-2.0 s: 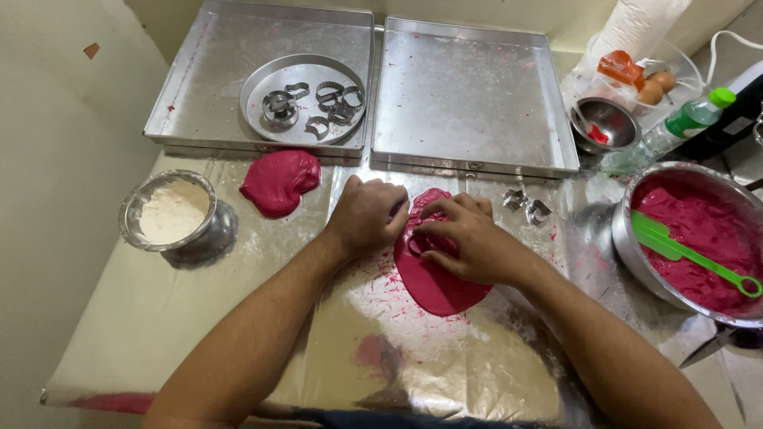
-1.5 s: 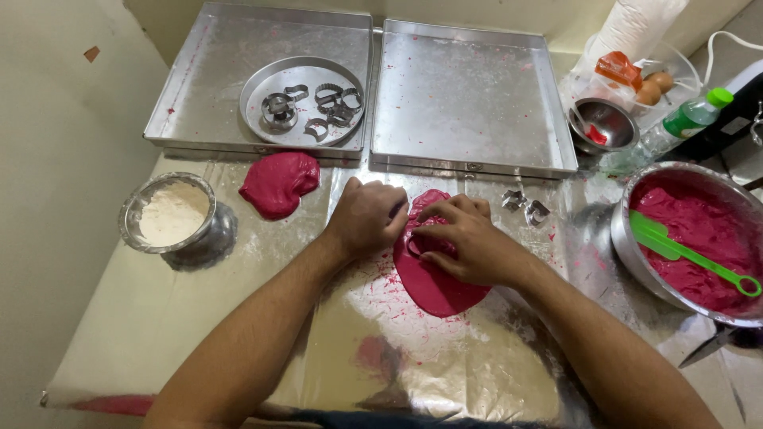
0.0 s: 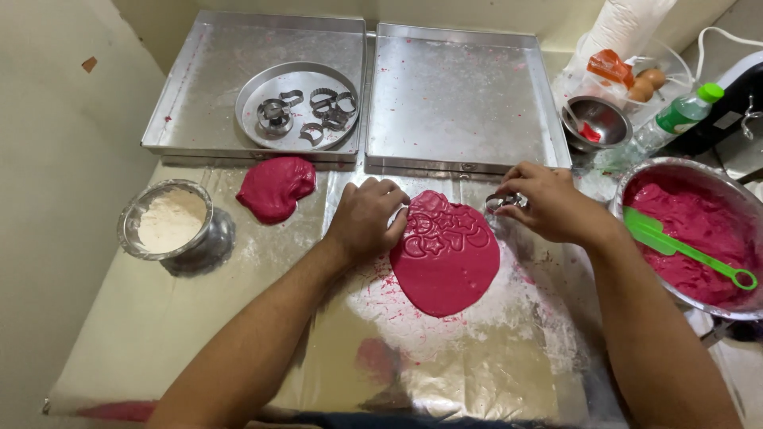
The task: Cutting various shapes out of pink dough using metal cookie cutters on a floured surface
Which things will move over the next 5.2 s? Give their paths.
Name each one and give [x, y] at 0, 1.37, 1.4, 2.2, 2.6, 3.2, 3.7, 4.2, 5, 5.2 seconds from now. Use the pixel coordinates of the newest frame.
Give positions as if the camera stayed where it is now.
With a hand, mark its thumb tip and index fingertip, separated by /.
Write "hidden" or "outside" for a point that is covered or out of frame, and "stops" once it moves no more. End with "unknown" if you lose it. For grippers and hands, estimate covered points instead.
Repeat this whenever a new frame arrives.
left hand: [406, 210]/[404, 206] [428, 205]/[429, 194] [427, 205]/[429, 193] [431, 205]/[437, 196] [442, 209]/[450, 209] [449, 205]/[448, 202] [442, 203]/[451, 196] [443, 206]/[448, 207] [462, 213]/[458, 211] [458, 208]/[455, 206]
right hand: [498, 213]/[501, 198] [455, 210]/[456, 203] [455, 209]/[455, 202] [456, 217]/[453, 205] [469, 215]/[459, 206] [469, 215]/[461, 203] [470, 218]/[460, 205] [476, 211]/[463, 206] [483, 210]/[476, 205] [480, 212]/[473, 208]

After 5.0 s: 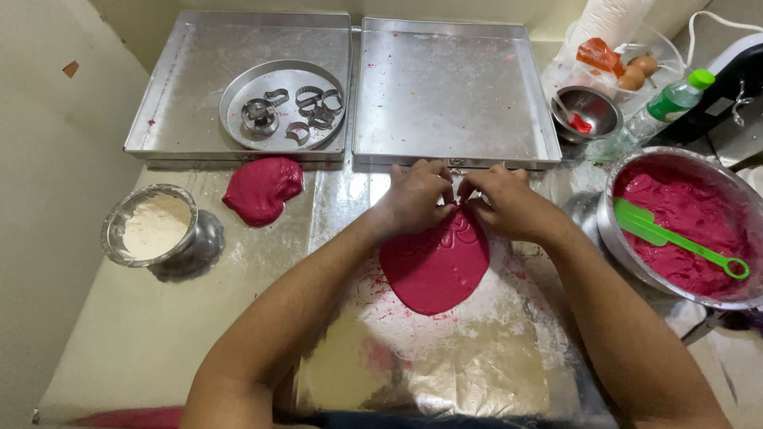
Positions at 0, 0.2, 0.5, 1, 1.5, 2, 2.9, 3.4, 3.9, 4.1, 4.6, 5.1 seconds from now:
left hand: [451, 208]/[448, 206] [448, 203]/[444, 202] [447, 203]/[444, 201] [448, 210]/[447, 204] [447, 206]/[445, 202] [448, 212]/[451, 206] [448, 210]/[448, 202] [448, 208]/[451, 207] [441, 213]/[450, 206] [430, 211]/[446, 195] [411, 220]/[412, 200] [401, 202]/[411, 174]
right hand: [472, 204]/[465, 200] [470, 207]/[462, 202] [469, 211]/[459, 200] [467, 207]/[463, 195] [467, 212]/[459, 196] [468, 207]/[464, 196] [468, 215]/[463, 202] [468, 210]/[462, 198] [472, 209]/[463, 202] [468, 216]/[454, 214] [442, 203]/[433, 194] [435, 209]/[418, 197]

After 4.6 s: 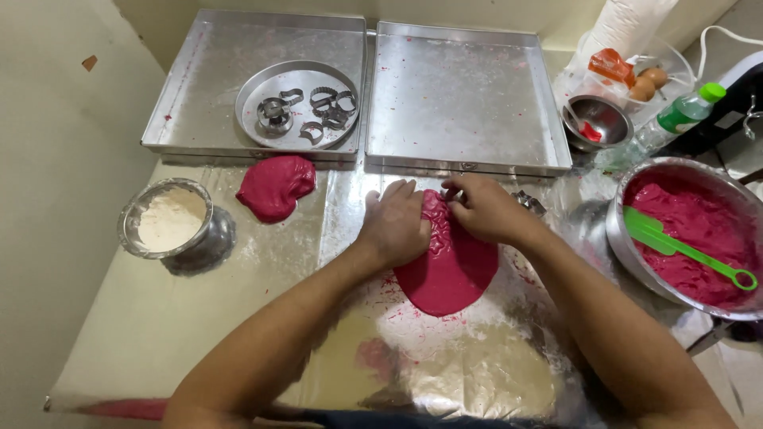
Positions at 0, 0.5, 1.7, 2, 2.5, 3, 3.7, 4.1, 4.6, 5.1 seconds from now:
flat sheet of pink dough: [445, 256] [444, 258] [445, 264] [445, 264] [445, 267] [441, 268] [445, 268] [448, 268] [452, 271] [455, 274]
left hand: [422, 222]/[423, 202] [414, 203]/[424, 176] [423, 217]/[433, 206] [425, 222]/[435, 207] [428, 226]/[439, 212] [412, 216]/[425, 200] [421, 249]/[430, 223] [422, 256]/[439, 218] [438, 255]/[450, 217] [450, 255]/[459, 221]
right hand: [453, 205]/[444, 197] [446, 211]/[429, 199] [450, 229]/[442, 212] [452, 234]/[442, 216] [459, 233]/[443, 220] [466, 244]/[453, 233] [476, 246]/[460, 235] [482, 249]/[460, 235] [483, 247]/[461, 236] [492, 251]/[476, 245]

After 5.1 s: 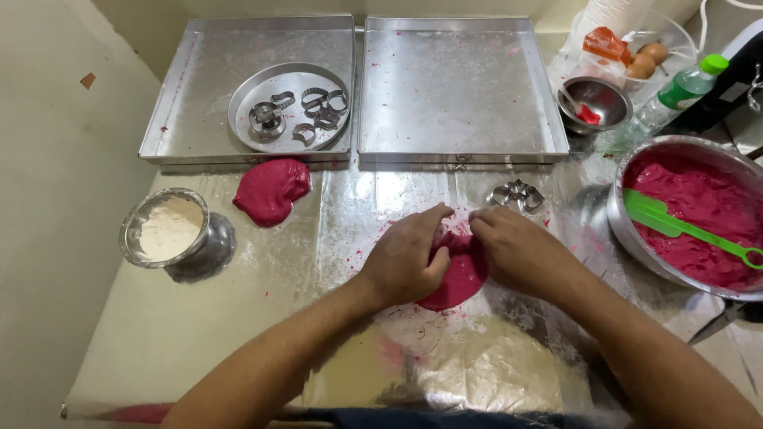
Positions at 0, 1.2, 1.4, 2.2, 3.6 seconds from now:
left hand: [444, 249]/[452, 215] [452, 275]/[466, 236] [445, 279]/[464, 245] [407, 256]/[446, 227] [443, 313]/[476, 267]
right hand: [489, 242]/[473, 237] [488, 259]/[473, 250] [496, 263]/[479, 254] [501, 265]/[483, 254] [484, 276]/[484, 264]

